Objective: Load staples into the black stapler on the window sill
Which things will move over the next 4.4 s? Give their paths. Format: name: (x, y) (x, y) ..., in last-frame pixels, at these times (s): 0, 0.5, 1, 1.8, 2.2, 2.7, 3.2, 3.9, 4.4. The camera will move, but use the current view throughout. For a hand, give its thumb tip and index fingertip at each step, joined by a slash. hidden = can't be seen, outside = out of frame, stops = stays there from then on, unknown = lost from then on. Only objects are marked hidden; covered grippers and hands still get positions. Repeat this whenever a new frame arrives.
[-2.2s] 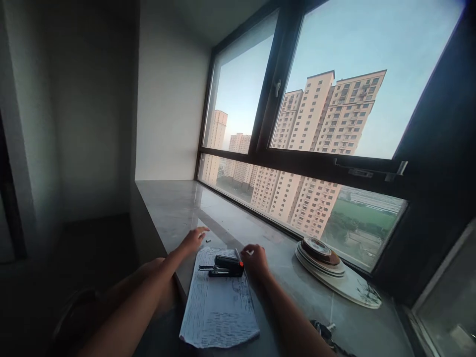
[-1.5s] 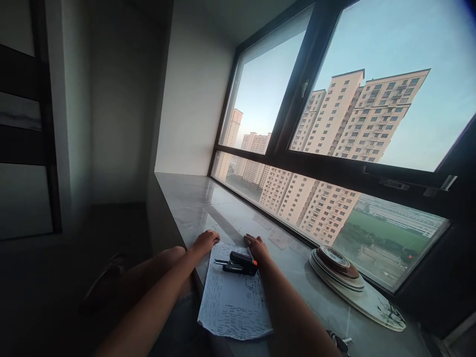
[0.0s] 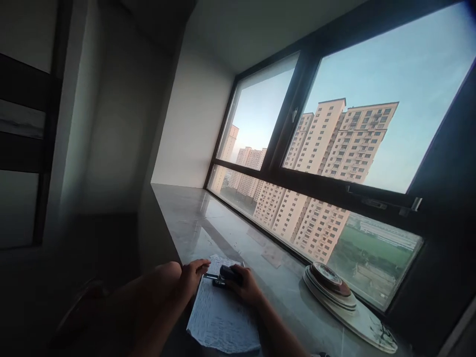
black stapler: (228, 278) (228, 277) (232, 276) (227, 277) (222, 271) (233, 276) (243, 281) (213, 271) (221, 280)
left hand: (209, 267)/(212, 263) (213, 273)/(215, 271) (207, 278)/(208, 275) unknown
right hand: (228, 281)/(229, 270) (227, 281)/(229, 275) (228, 282)/(228, 276) (228, 280)/(228, 274) (221, 274)/(223, 270) unknown

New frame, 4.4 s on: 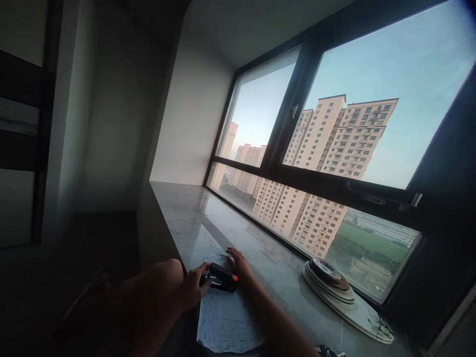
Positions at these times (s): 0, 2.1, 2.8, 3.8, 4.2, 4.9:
black stapler: (221, 278) (224, 265) (228, 269) (232, 274) (233, 272) (231, 271)
right hand: (228, 256)/(225, 252) (227, 272)/(220, 265) (219, 277)/(216, 279) (251, 254)/(252, 254) (239, 266)/(236, 256) (232, 277)/(230, 267)

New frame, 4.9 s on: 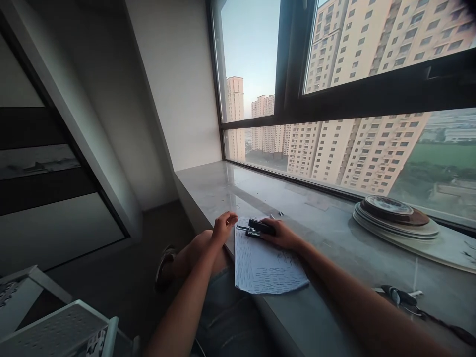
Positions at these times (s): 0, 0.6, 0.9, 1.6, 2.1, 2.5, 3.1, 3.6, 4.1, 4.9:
left hand: (237, 219)/(238, 220) (245, 227)/(247, 224) (244, 227)/(244, 224) (244, 228)/(244, 224) (243, 225)/(243, 223) (241, 222)/(242, 220) (245, 226)/(245, 218) (246, 227)/(247, 220) (245, 228)/(247, 225) (240, 235)/(242, 225)

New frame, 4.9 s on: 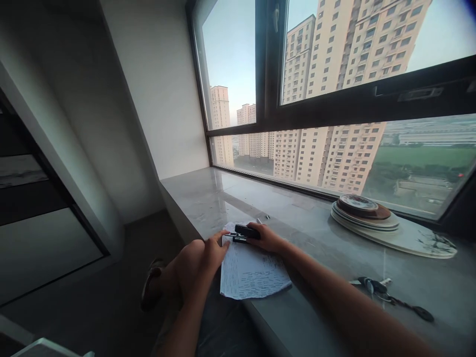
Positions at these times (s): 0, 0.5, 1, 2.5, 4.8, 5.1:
black stapler: (246, 235) (240, 237) (241, 239) (236, 235) (234, 236) (239, 233)
left hand: (228, 242)/(230, 232) (232, 248)/(229, 228) (225, 242)/(225, 234) (198, 242)/(200, 243) (208, 234)/(211, 229) unknown
right hand: (247, 241)/(246, 235) (240, 242)/(241, 237) (249, 250)/(246, 242) (234, 223)/(235, 213) (242, 240)/(230, 235) (244, 236)/(235, 231)

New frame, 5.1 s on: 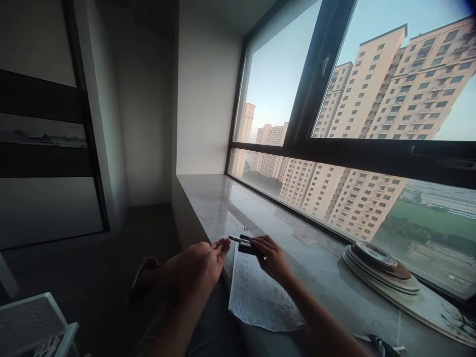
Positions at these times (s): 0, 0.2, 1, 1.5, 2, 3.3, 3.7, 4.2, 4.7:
black stapler: (251, 247) (258, 255) (262, 257) (262, 257) (262, 257) (263, 253) stops
long strip of staples: hidden hidden (275, 239) (276, 238) (270, 234) (237, 239) (241, 241) stops
right hand: (256, 252)/(248, 244) (259, 259)/(259, 255) (274, 238)/(274, 241) (277, 238)/(276, 239) (270, 231)/(269, 233) (260, 255)/(265, 257) stops

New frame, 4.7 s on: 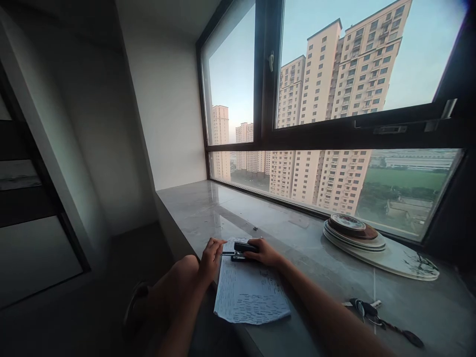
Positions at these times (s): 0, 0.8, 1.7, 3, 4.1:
long strip of staples: (224, 244) (226, 254) stops
left hand: (222, 247)/(228, 243) (231, 254)/(233, 251) (228, 253)/(230, 252) stops

